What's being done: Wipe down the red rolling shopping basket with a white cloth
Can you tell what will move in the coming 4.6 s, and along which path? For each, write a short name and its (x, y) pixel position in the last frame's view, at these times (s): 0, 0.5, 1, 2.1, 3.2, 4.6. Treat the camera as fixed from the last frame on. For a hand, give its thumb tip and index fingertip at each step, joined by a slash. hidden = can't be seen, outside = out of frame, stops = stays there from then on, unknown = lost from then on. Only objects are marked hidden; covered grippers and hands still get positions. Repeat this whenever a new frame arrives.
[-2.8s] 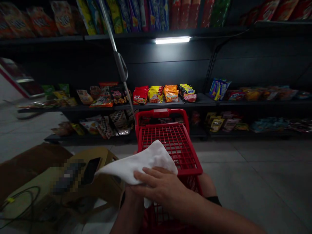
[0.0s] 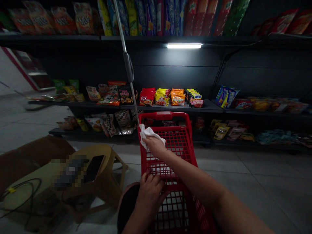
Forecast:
red rolling shopping basket: (171, 174) (174, 175) (174, 176) (173, 177) (171, 177) (172, 182)
white cloth: (150, 136) (155, 138) (157, 142) (186, 163) (158, 158) (155, 160)
right hand: (146, 145)/(142, 143) (150, 140)/(147, 137) (155, 149)/(150, 146) (187, 175)/(180, 165) (153, 173)/(148, 168) (157, 171)/(151, 167)

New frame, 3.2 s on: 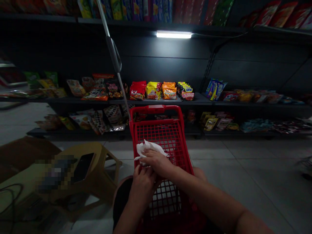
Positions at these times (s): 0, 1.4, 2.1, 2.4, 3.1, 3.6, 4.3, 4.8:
white cloth: (150, 150) (147, 153) (154, 161) (149, 162) (148, 166) (170, 153) (161, 146) (155, 127)
right hand: (145, 165)/(140, 161) (149, 163)/(142, 160) (156, 166)/(151, 162) (150, 168)/(146, 167) (148, 166)/(143, 164) (171, 165)/(164, 156) (159, 157)/(153, 153) (148, 134)/(143, 130)

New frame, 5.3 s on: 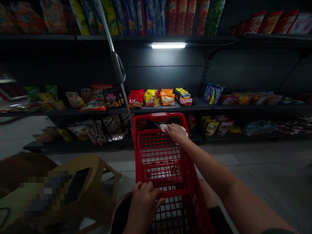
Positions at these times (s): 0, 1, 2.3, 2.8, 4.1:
white cloth: (174, 130) (164, 135) (175, 129) (174, 143) (149, 147)
right hand: (165, 130)/(166, 126) (161, 136)/(156, 135) (178, 128)/(176, 128) (176, 150)/(171, 143) (137, 159)/(133, 151)

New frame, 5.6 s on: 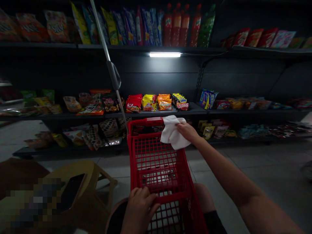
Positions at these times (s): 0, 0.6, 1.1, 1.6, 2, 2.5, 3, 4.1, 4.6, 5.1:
red rolling shopping basket: (162, 179) (162, 181) (162, 182) (162, 186) (159, 167) (151, 157) (152, 155) (152, 154) (154, 154) (165, 153)
white cloth: (175, 132) (181, 194) (179, 141) outside (178, 167) (170, 187) (187, 169) (180, 183) (180, 171) (187, 154)
left hand: (157, 204)/(158, 198) (155, 203)/(160, 193) (154, 199)/(159, 193) (156, 196)/(158, 191) (152, 177)/(151, 180) (150, 168)/(149, 166) (167, 164)/(162, 156) (175, 163)/(168, 153) (176, 166)/(169, 155) (181, 173)/(177, 160)
right hand: (177, 133)/(174, 130) (196, 201)/(181, 188) (177, 142)/(175, 140) outside (176, 167)/(174, 168) (174, 207)/(167, 202) (193, 174)/(190, 169) (178, 186)/(176, 177) (179, 179)/(177, 170) unknown

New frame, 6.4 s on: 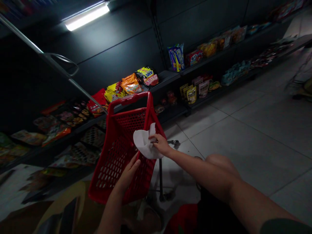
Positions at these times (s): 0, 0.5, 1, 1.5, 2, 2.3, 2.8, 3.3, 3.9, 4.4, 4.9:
red rolling shopping basket: (128, 150) (113, 158) (111, 156) (113, 155) (126, 152) (126, 150) (129, 158) (129, 159) (125, 153) (123, 150) (124, 145)
white cloth: (147, 142) (148, 151) (145, 140) (135, 167) (149, 136) (153, 157) (154, 122) (155, 123) (152, 153) (147, 148) (147, 161)
left hand: (139, 160)/(140, 151) (138, 156)/(135, 147) (128, 150)/(125, 143) (126, 154)/(128, 148) (142, 156)/(144, 147) (139, 157)/(141, 149) (144, 165)/(147, 155) (144, 168)/(147, 157) (141, 157)/(143, 147) (137, 155)/(139, 146) (136, 151)/(138, 143)
right hand: (154, 145)/(149, 138) (144, 145)/(140, 134) (146, 135)/(147, 127) (134, 170)/(132, 162) (146, 136)/(147, 130) (145, 158)/(142, 155) (154, 125)/(155, 116) (154, 121)/(154, 114) (150, 147)/(148, 142) (146, 145)/(145, 139) (145, 160)/(142, 154)

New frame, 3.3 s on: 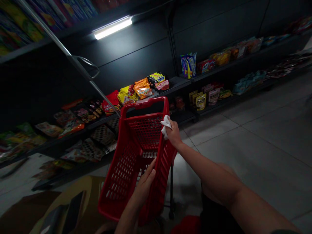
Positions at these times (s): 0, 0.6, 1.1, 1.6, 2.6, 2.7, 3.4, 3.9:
red rolling shopping basket: (140, 159) (136, 153) (134, 150) (135, 145) (138, 149) (137, 149) (135, 150) (134, 149)
white cloth: (166, 127) (161, 155) (156, 150) (155, 163) (160, 145) (160, 144) (154, 159) (153, 167)
left hand: (154, 169)/(156, 159) (151, 158)/(152, 149) (147, 156)/(148, 148) (146, 151)/(147, 144) (149, 156)/(151, 147) (149, 156)/(151, 147) (145, 162)/(147, 153) (144, 164)/(146, 154)
right hand: (165, 124)/(165, 118) (159, 150)/(158, 144) (155, 148)/(154, 142) (153, 162)/(151, 156) unknown

